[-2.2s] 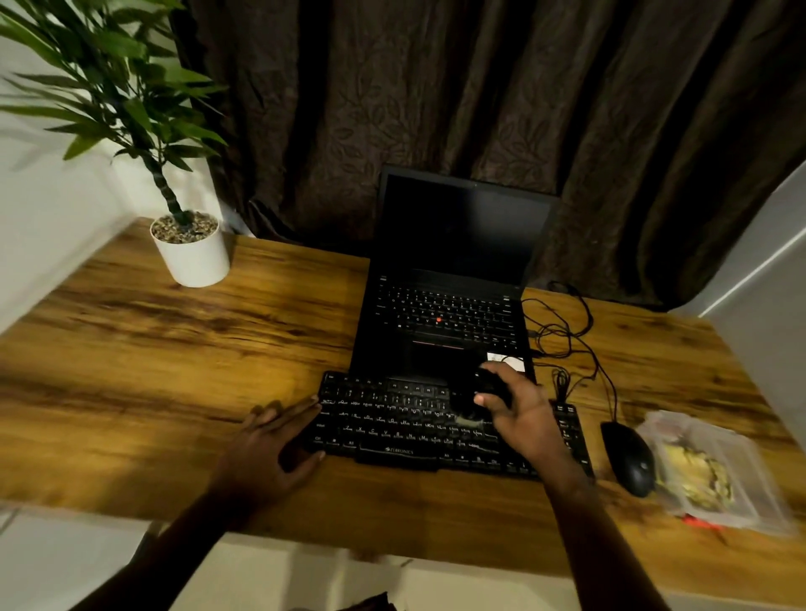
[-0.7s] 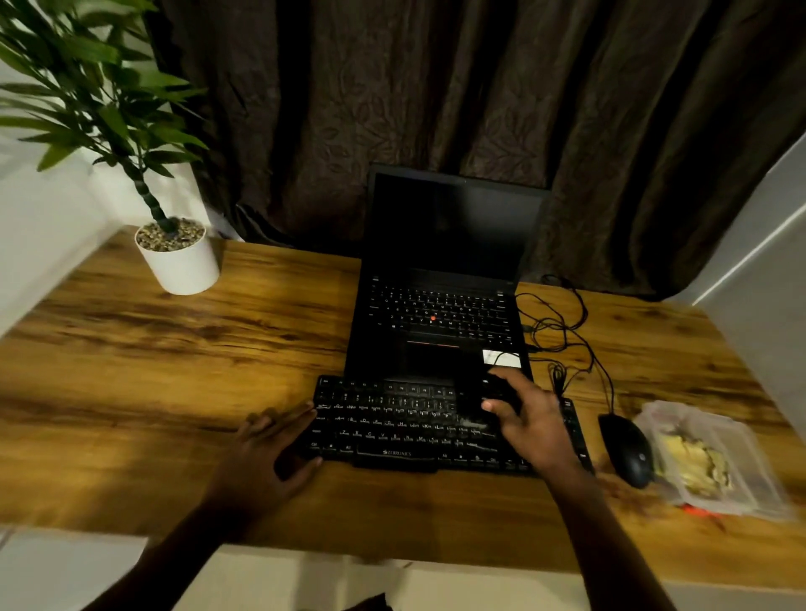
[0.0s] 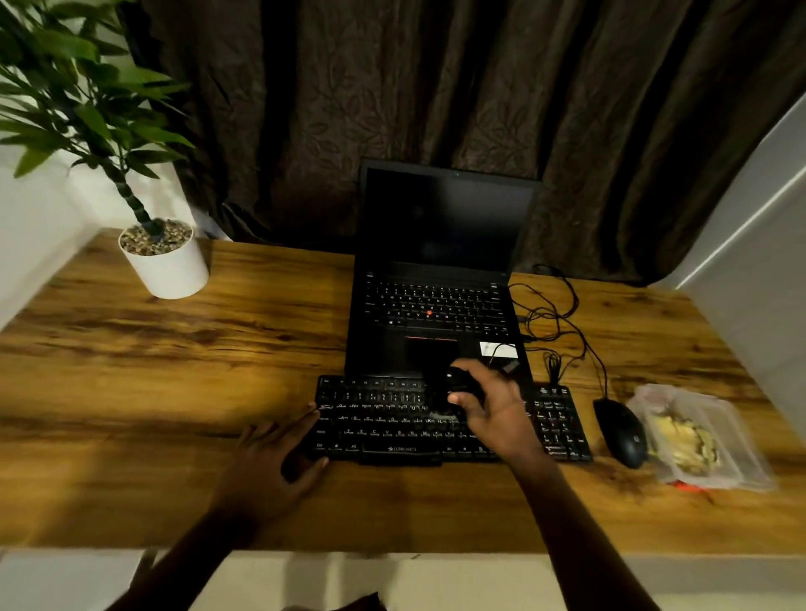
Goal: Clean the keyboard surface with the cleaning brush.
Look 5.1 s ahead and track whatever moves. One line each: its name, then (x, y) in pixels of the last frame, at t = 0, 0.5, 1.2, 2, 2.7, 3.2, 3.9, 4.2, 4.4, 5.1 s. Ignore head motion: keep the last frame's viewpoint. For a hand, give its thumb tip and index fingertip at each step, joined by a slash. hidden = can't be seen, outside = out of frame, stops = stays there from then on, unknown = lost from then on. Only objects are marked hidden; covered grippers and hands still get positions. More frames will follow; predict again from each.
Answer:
small black cleaning brush: (452, 389) (452, 389) (427, 387) (442, 390) (413, 388) (414, 382) (370, 383) (394, 386) (387, 382) (349, 384)
right hand: (457, 393)/(451, 365) (455, 395)/(450, 366) (434, 394)/(430, 366) (450, 395)/(445, 365) (417, 391)/(411, 364) (418, 389)/(411, 360) (376, 384)/(371, 358) (400, 387)/(394, 361) (392, 386)/(385, 358) (350, 385)/(346, 361)

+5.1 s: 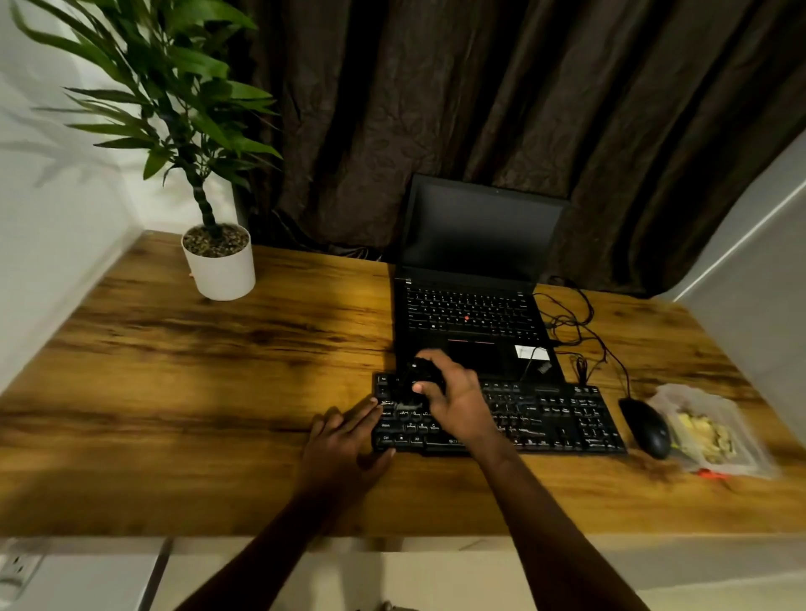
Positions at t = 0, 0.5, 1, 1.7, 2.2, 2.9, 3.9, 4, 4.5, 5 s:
small black cleaning brush: (417, 380) (419, 381) (407, 381) (391, 381) (395, 386) (430, 392) (451, 391) (471, 395) (474, 389) (482, 393)
left hand: (392, 452)/(377, 408) (392, 451)/(377, 408) (391, 450)/(377, 413) (390, 451)/(376, 425) (390, 451)/(376, 426) (389, 451)/(375, 420) stops
right hand: (417, 382)/(415, 358) (421, 382)/(418, 360) (408, 381)/(406, 360) (393, 379)/(389, 356) (397, 385)/(394, 363) (432, 392)/(426, 365) (454, 393)/(451, 369) (477, 398)/(471, 373) (481, 392)/(476, 369) (487, 394)/(482, 369)

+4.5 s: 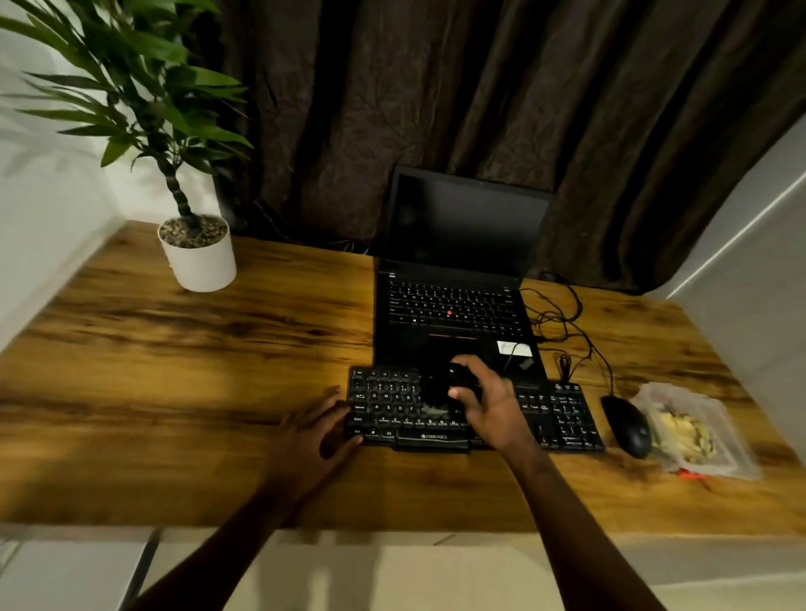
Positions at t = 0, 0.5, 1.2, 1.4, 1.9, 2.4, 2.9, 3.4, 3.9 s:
small black cleaning brush: (447, 384) (455, 389) (499, 391) (509, 392) (530, 391) (543, 390) (526, 374) (521, 373) (541, 404)
right hand: (454, 388)/(449, 365) (460, 389)/(456, 364) (504, 391)/(501, 367) (514, 393)/(510, 368) (540, 396)/(534, 371) (551, 394)/(548, 369) (535, 380)/(532, 351) (527, 380)/(526, 351) (549, 410)/(548, 384)

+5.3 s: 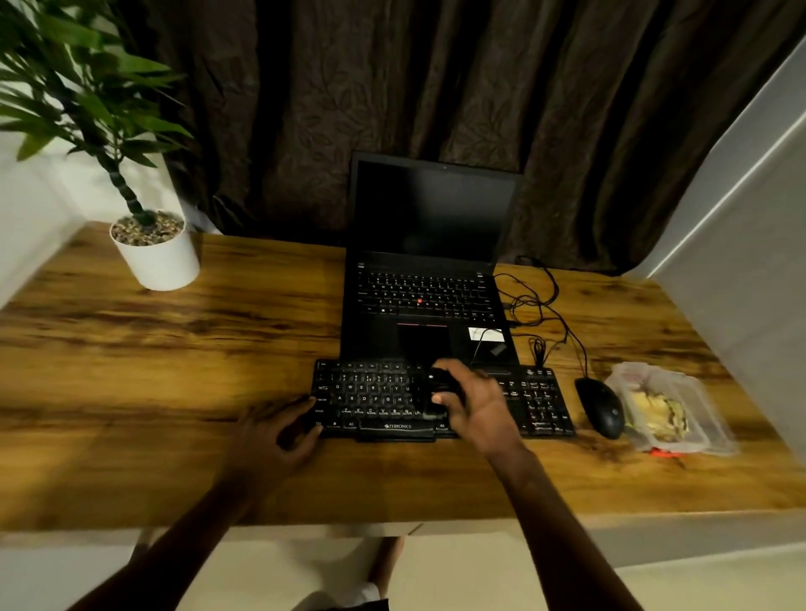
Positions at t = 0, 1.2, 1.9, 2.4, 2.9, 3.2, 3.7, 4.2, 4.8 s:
small black cleaning brush: (435, 392) (408, 390) (408, 388) (386, 386) (359, 387) (396, 390) (374, 390) (325, 387) (344, 397)
right hand: (438, 394)/(432, 365) (410, 390)/(403, 362) (412, 390)/(405, 361) (389, 388)/(382, 358) (359, 388)/(357, 358) (399, 393)/(397, 361) (378, 392)/(373, 359) (323, 390)/(319, 361) (346, 400)/(341, 369)

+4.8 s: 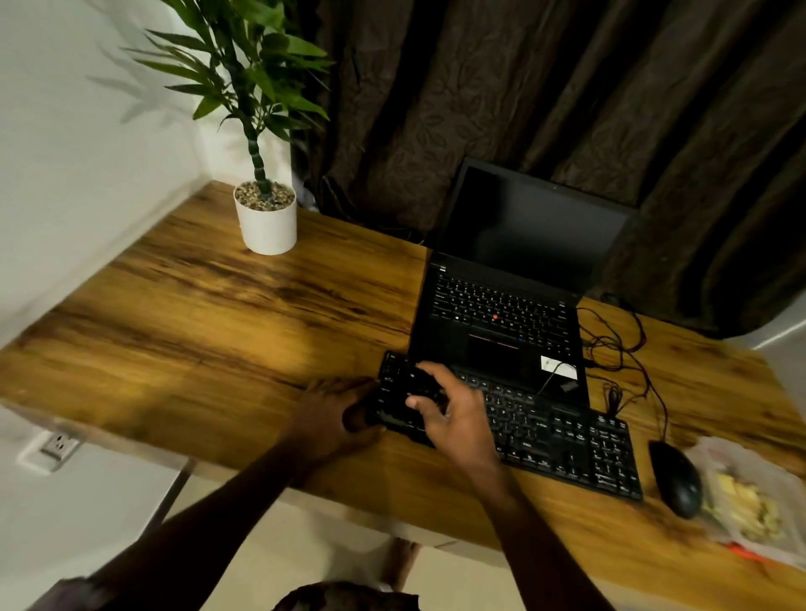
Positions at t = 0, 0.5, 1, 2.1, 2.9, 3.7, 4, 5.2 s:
small black cleaning brush: (412, 394) (399, 395) (419, 406) (492, 419) (534, 432) (583, 446) (563, 440) (603, 448)
right hand: (413, 398)/(415, 367) (400, 399)/(399, 364) (423, 410)/(421, 378) (494, 425)/(491, 392) (539, 439)/(539, 408) (591, 459)/(595, 426) (571, 449)/(576, 421) (615, 456)/(623, 430)

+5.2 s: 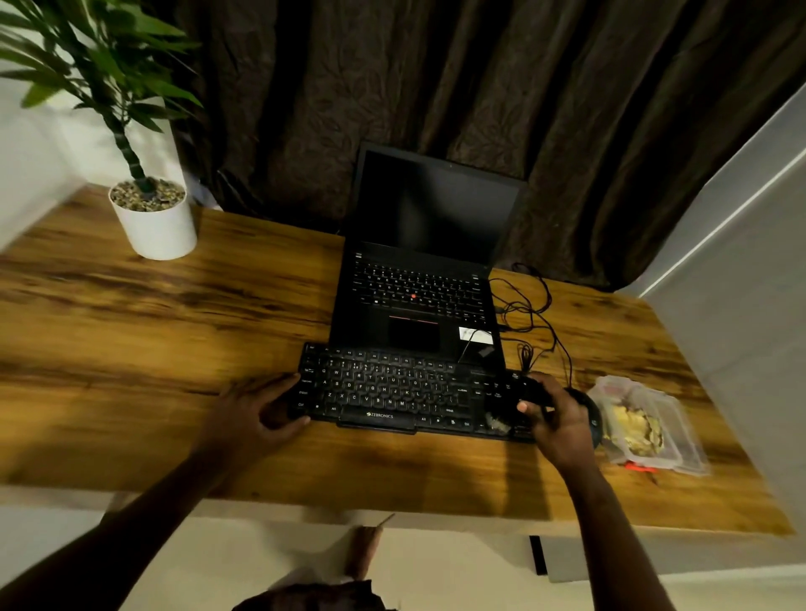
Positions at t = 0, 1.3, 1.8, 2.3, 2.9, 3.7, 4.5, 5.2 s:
small black cleaning brush: (514, 401) (498, 371) (498, 365) (507, 362) (514, 353) (535, 353) (552, 361) (551, 368)
right hand: (525, 406)/(529, 381) (505, 373)/(507, 351) (505, 369)/(504, 343) (512, 369)/(509, 340) (519, 357)/(513, 332) (542, 356)/(532, 329) (559, 365)/(552, 339) (558, 373)/(556, 351)

